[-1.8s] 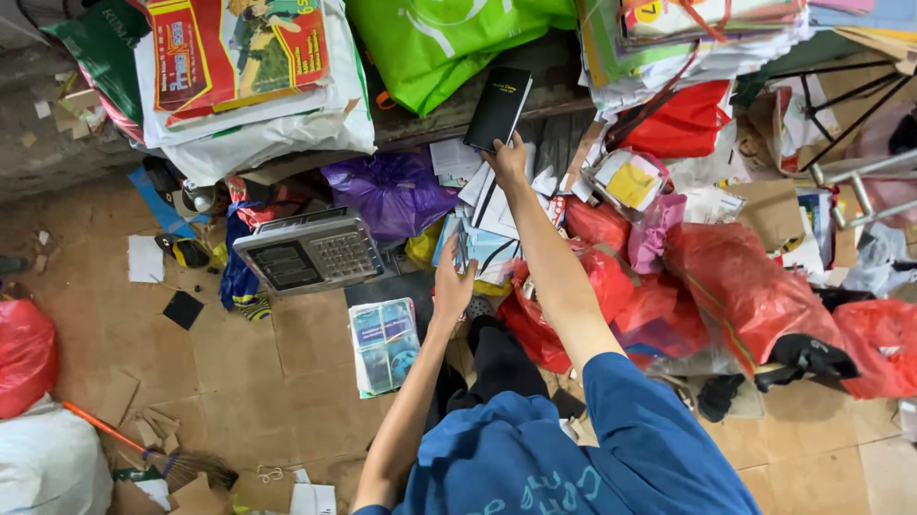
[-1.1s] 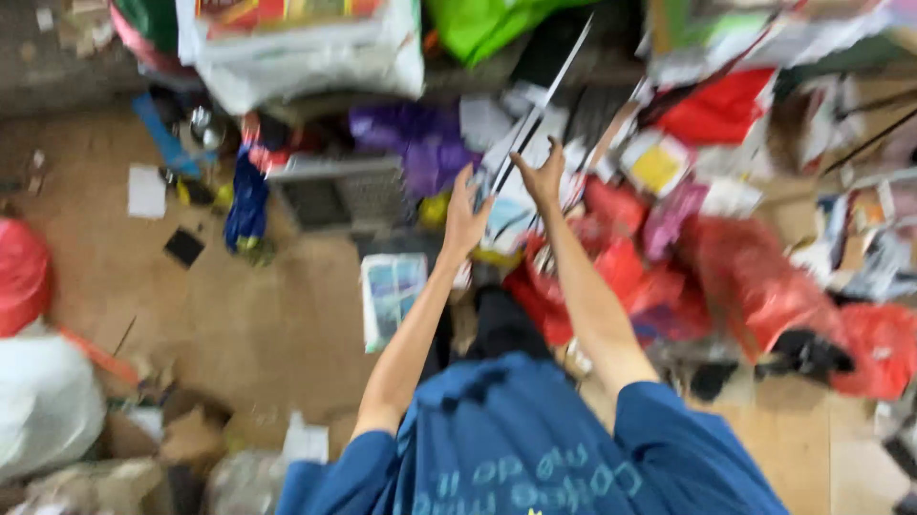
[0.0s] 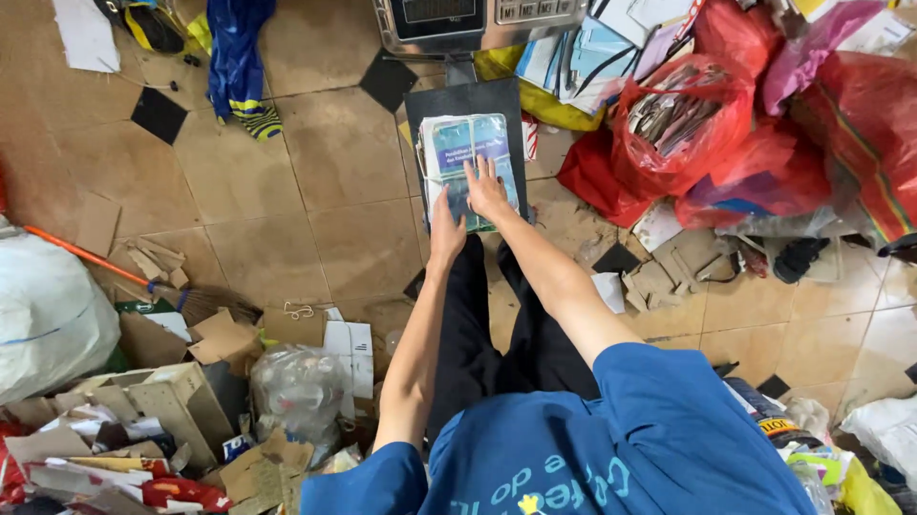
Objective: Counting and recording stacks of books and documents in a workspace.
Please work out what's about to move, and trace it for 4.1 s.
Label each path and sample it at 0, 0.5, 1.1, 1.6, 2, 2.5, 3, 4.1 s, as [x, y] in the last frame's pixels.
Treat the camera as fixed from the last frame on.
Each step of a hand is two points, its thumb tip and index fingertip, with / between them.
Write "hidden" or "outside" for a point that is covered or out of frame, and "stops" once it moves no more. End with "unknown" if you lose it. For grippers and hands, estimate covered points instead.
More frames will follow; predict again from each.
tied bundle of books with blue-teal cover: [468, 169] [467, 178] [483, 201] [544, 271] [593, 323] [631, 333] [634, 347] [740, 161]
left hand: [463, 216]/[443, 187] [464, 224]/[441, 195] [452, 276]/[439, 252] [438, 282]/[425, 263] [478, 258]/[473, 255] [497, 266]/[518, 255] [454, 281]/[482, 251] [578, 153]/[587, 144]
right hand: [472, 202]/[466, 164] [478, 188]/[472, 173] [485, 214]/[485, 205] [532, 259]/[531, 261] [567, 302]/[571, 308] [621, 340]/[641, 350] [623, 366]/[655, 361] [782, 154]/[798, 159]

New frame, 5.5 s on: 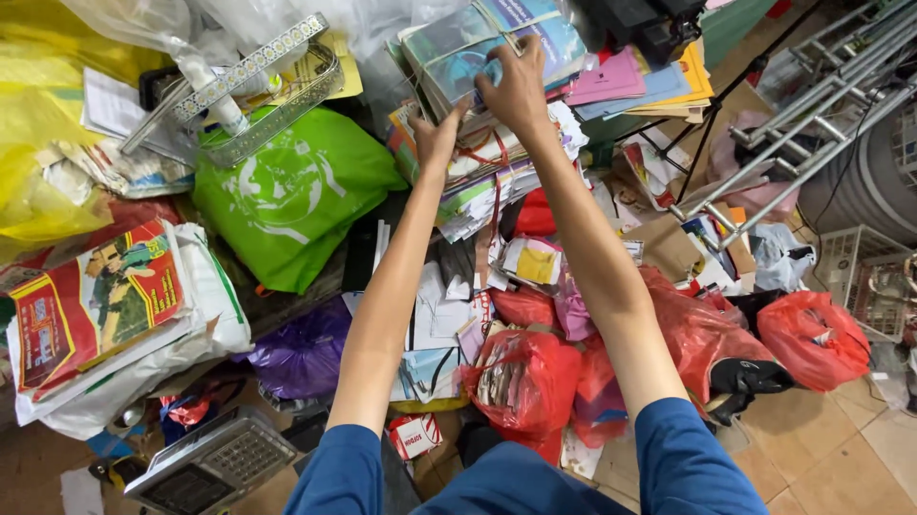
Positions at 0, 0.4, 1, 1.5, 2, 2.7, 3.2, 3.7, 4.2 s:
tied bundle of books with blue-teal cover: [490, 50] [483, 53] [518, 89] [518, 89] [518, 89] hidden hidden hidden hidden
left hand: [464, 101]/[427, 109] [444, 103]/[415, 105] [386, 428]/[389, 418] outside outside outside outside outside [173, 504]/[181, 488]
right hand: [479, 77]/[491, 53] [492, 84]/[500, 55] [521, 407]/[517, 389] [413, 483]/[405, 468] outside outside outside outside [198, 503]/[198, 480]

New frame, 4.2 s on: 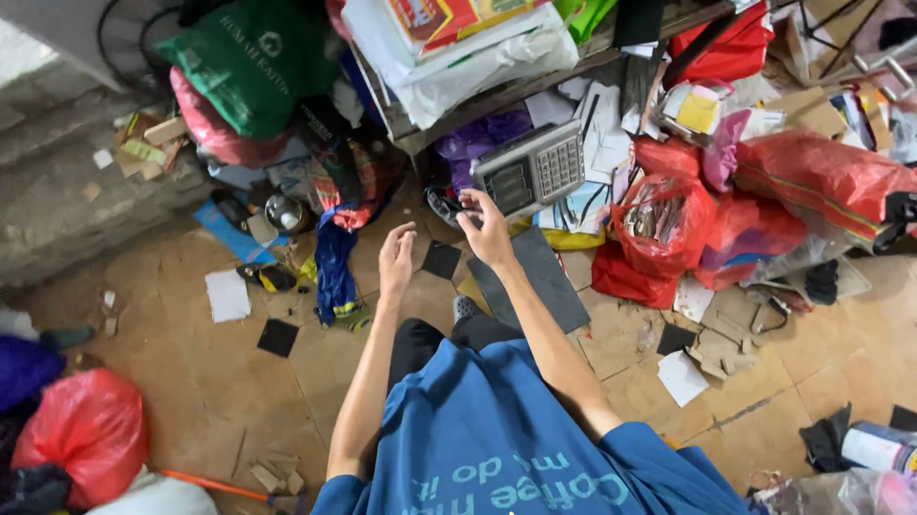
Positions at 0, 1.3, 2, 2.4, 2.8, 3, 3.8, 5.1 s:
stack of books and papers with red cover: [451, 23] [457, 14] [438, 14] [441, 22] [442, 17] [443, 14] outside [530, 293]
left hand: [411, 235]/[414, 226] [374, 49]/[362, 64] [414, 7]/[435, 38] [424, 41]/[423, 70] [425, 41]/[433, 69] [428, 43]/[433, 69] [416, 20]/[428, 31] [487, 291]/[492, 285]
right hand: [460, 217]/[462, 195] [480, 87]/[523, 93] [474, 102]/[511, 96] [476, 112]/[503, 102] [467, 90]/[493, 87] [471, 89]/[490, 89] [470, 92]/[514, 89] [535, 373]/[535, 364]

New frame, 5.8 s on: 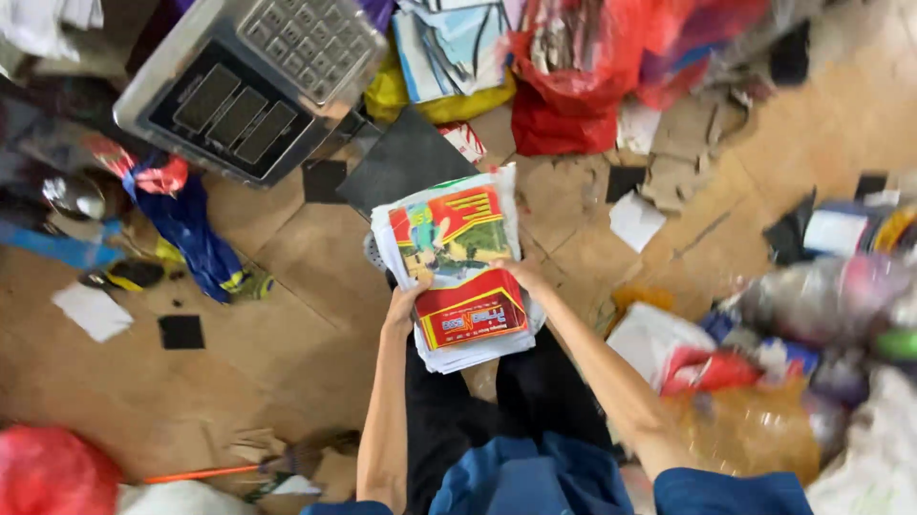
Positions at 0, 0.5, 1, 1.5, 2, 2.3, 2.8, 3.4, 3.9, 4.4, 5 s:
stack of books and papers with red cover: [456, 269] [463, 226] [469, 218] [483, 236] [458, 216] stops
left hand: [433, 282]/[432, 272] [447, 246]/[450, 244] [461, 236]/[457, 241] [470, 248]/[455, 246] [453, 327]/[453, 336] [444, 292]/[438, 291] [319, 143]/[295, 126] [336, 158]/[280, 96] [331, 152]/[276, 81] stops
right hand: [498, 261]/[500, 240] [483, 206]/[485, 201] [483, 205]/[492, 175] [502, 224]/[501, 194] [535, 212]/[536, 190] [508, 186]/[502, 165] [413, 149]/[384, 108] [406, 137]/[372, 99] [399, 147]/[368, 115] [396, 139]/[362, 103] [394, 137]/[363, 95]

